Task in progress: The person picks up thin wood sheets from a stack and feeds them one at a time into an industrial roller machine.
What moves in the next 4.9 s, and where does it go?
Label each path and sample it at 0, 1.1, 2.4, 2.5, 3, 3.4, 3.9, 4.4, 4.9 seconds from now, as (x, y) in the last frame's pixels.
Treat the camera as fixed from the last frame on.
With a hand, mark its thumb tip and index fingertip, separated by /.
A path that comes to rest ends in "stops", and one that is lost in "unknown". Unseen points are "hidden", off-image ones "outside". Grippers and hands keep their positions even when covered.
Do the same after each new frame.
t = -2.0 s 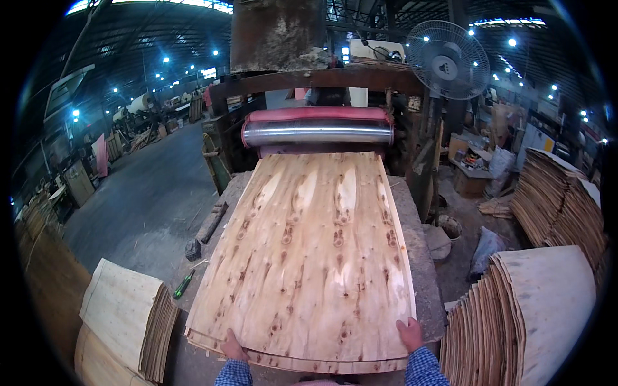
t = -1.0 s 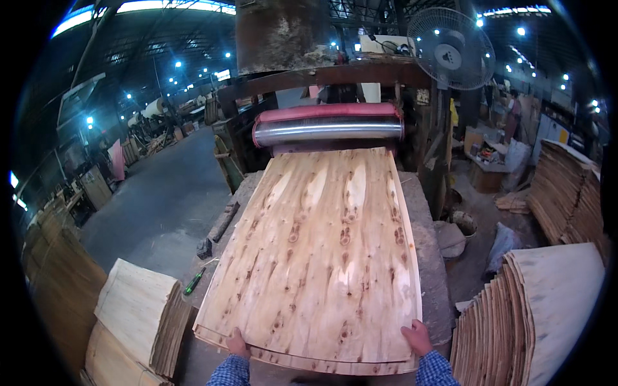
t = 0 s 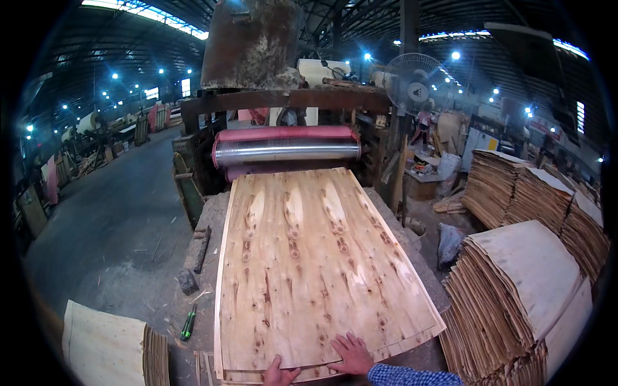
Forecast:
knotty veneer sheet: (307, 251) (318, 237) (302, 238) (304, 239) (303, 212) (294, 200) (294, 200) (294, 200) hidden
red-streaked knotty veneer sheet: hidden hidden hidden hidden (306, 313) (298, 285) (294, 284) (287, 259) (295, 224)
left hand: (278, 355)/(289, 354) (272, 360)/(283, 358) (282, 375)/(293, 373) (275, 376)/(283, 370) (213, 346)/(213, 345) (221, 347)/(217, 348) (221, 349)/(223, 349) (205, 353)/(209, 348) (192, 339)/(198, 340)
right hand: (330, 366)/(333, 342) (344, 361)/(341, 338) (367, 365)/(360, 340) (370, 360)/(357, 338) (340, 259)/(332, 243) (332, 267)/(333, 257) (357, 363)/(360, 342) (378, 361)/(366, 342) (365, 302)/(353, 286)

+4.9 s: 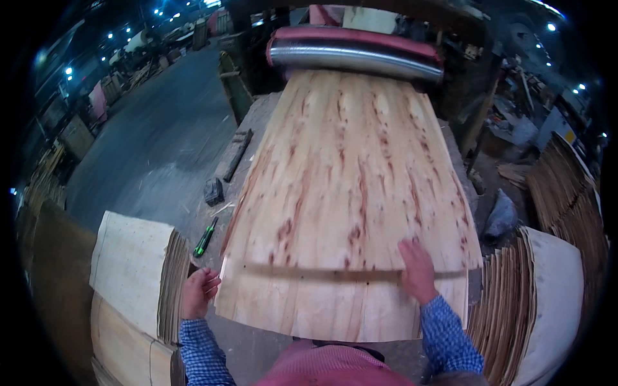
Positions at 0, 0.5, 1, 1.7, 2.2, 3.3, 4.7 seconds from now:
red-streaked knotty veneer sheet: (352, 154) (333, 138) (333, 138) (333, 138) hidden hidden hidden
plain pale veneer sheet: (338, 304) (323, 251) (332, 232) (335, 228) (341, 151) (347, 102) hidden
orange-banded veneer sheet: hidden hidden hidden hidden (329, 293) (316, 239) (340, 144)
left hand: (202, 270)/(210, 270) (226, 290)/(225, 289) (227, 293)/(230, 287) (201, 312)/(210, 297) (191, 270)/(199, 269) (227, 266)/(226, 269) (221, 283)/(220, 281)
right hand: (408, 268)/(402, 245) (379, 203)/(382, 192) (372, 327)/(381, 308) (387, 363)/(386, 338) (384, 247)/(380, 225) (367, 333)/(373, 317) (393, 201)/(389, 184)

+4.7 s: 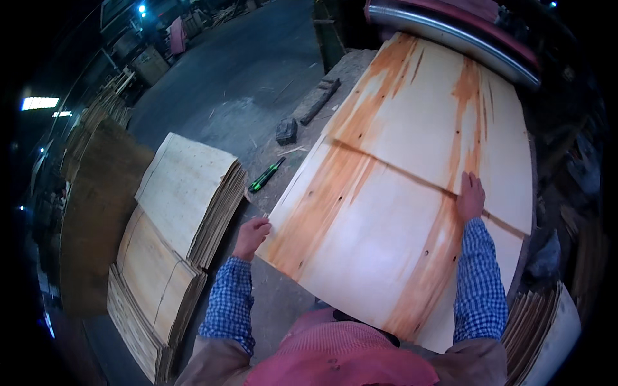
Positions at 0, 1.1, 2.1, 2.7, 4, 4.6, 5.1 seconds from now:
orange-banded veneer sheet: (435, 116) (460, 62) hidden hidden hidden hidden hidden
orange-banded veneer sheet: (377, 236) (398, 195) (433, 109) (443, 77) hidden hidden hidden
dark-grained veneer sheet: hidden hidden (379, 231) (405, 194) (438, 149) (437, 162) (434, 160)
left hand: (269, 226)/(270, 223) (260, 227)/(268, 222) (271, 224)/(273, 223) (291, 217)/(290, 218) (257, 206)/(267, 214) (337, 246)/(346, 243) (334, 255)/(344, 253)
right hand: (466, 193)/(467, 174) (386, 333)/(398, 315) (454, 187)/(457, 170) (393, 307)/(406, 293) (421, 274)/(430, 245) (491, 241)/(501, 235) (507, 225)/(502, 231)

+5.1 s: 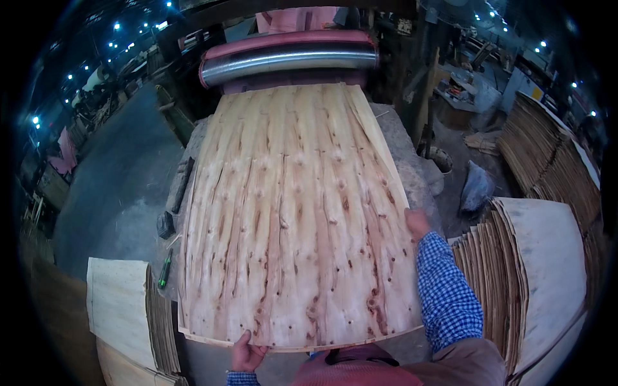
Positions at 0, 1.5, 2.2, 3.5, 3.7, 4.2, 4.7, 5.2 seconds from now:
dark-grained veneer sheet: (295, 198) (310, 190) (308, 167) (296, 230) (296, 230) (296, 230) hidden hidden
pale veneer sheet with grey mark: (317, 366) (317, 366) (317, 366) (317, 366) (317, 366) outside outside outside
left hand: (246, 331)/(256, 324) (239, 341)/(248, 330) (261, 363)/(261, 357) (290, 365)/(282, 362) outside outside outside outside
right hand: (407, 210)/(407, 216) (372, 163)/(374, 162) (364, 127)/(353, 133) (410, 311)/(411, 295) (397, 358)/(399, 346) outside outside outside

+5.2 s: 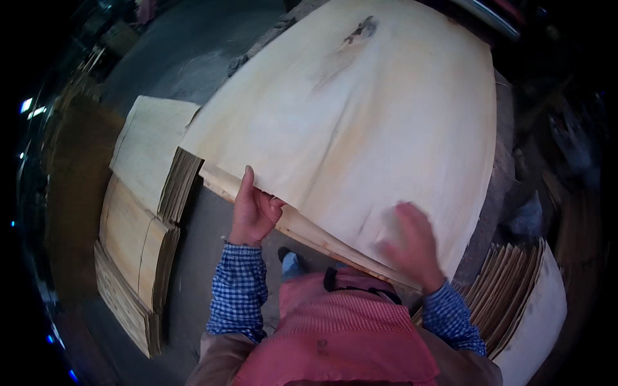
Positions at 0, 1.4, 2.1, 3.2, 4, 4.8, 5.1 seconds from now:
pale veneer sheet with grey mark: (362, 121) outside outside hidden hidden hidden hidden
pale veneer sheet with dark knot: hidden (216, 78) (265, 109) (365, 18) outside stops
pale veneer sheet with thin orange marks: hidden hidden hidden (321, 195) (356, 112) (327, 83) (355, 39)
left hand: (255, 172)/(277, 172) (193, 156)/(240, 158) (219, 175)/(227, 178) (207, 163)/(209, 162) (227, 179)/(239, 180) (203, 193)/(219, 189) (206, 149)/(223, 152)
right hand: (386, 240)/(400, 210) (395, 115)/(405, 104) (341, 251)/(356, 237) (382, 181)/(390, 151) (317, 249)/(337, 233) (339, 283)/(348, 258) (390, 223)/(393, 189)

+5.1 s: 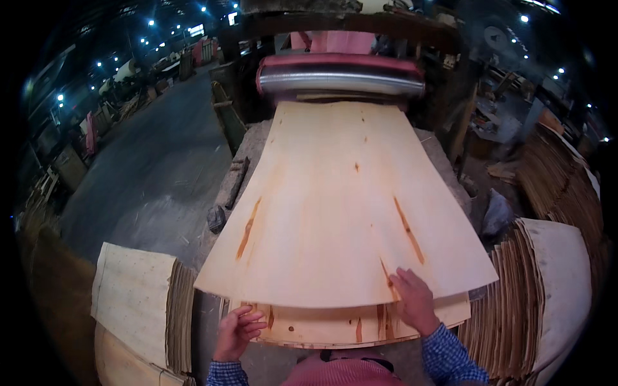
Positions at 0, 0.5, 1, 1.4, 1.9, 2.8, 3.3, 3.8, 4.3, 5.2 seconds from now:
pale veneer sheet with thin orange marks: (340, 193) (329, 166) (341, 107) (341, 107) (341, 107) hidden hidden hidden hidden hidden
orange-streaked veneer sheet: (338, 325) (317, 284) (325, 254) (320, 239) (304, 246) (323, 163) (340, 134) (340, 134) hidden hidden
lightly orange-streaked veneer sheet: hidden hidden hidden hidden hidden (318, 282) (333, 240) (340, 235) (334, 226) (339, 166)
left hand: (232, 311)/(247, 308) (221, 317)/(222, 314) (229, 302)/(229, 305) (233, 301)/(236, 297) (209, 322)/(217, 313) (228, 317)/(229, 315) (236, 304)/(236, 311) (235, 301)/(232, 300) (240, 314)/(233, 307) (222, 307)/(225, 307)
right hand: (405, 295)/(395, 274) (380, 210)/(373, 196) (371, 306)/(372, 291) (365, 350)/(374, 329) (387, 359)/(383, 335) (366, 222)/(366, 207) (374, 336)/(380, 318) (368, 343)/(380, 325) (369, 344)/(379, 321) (381, 240)/(373, 220)

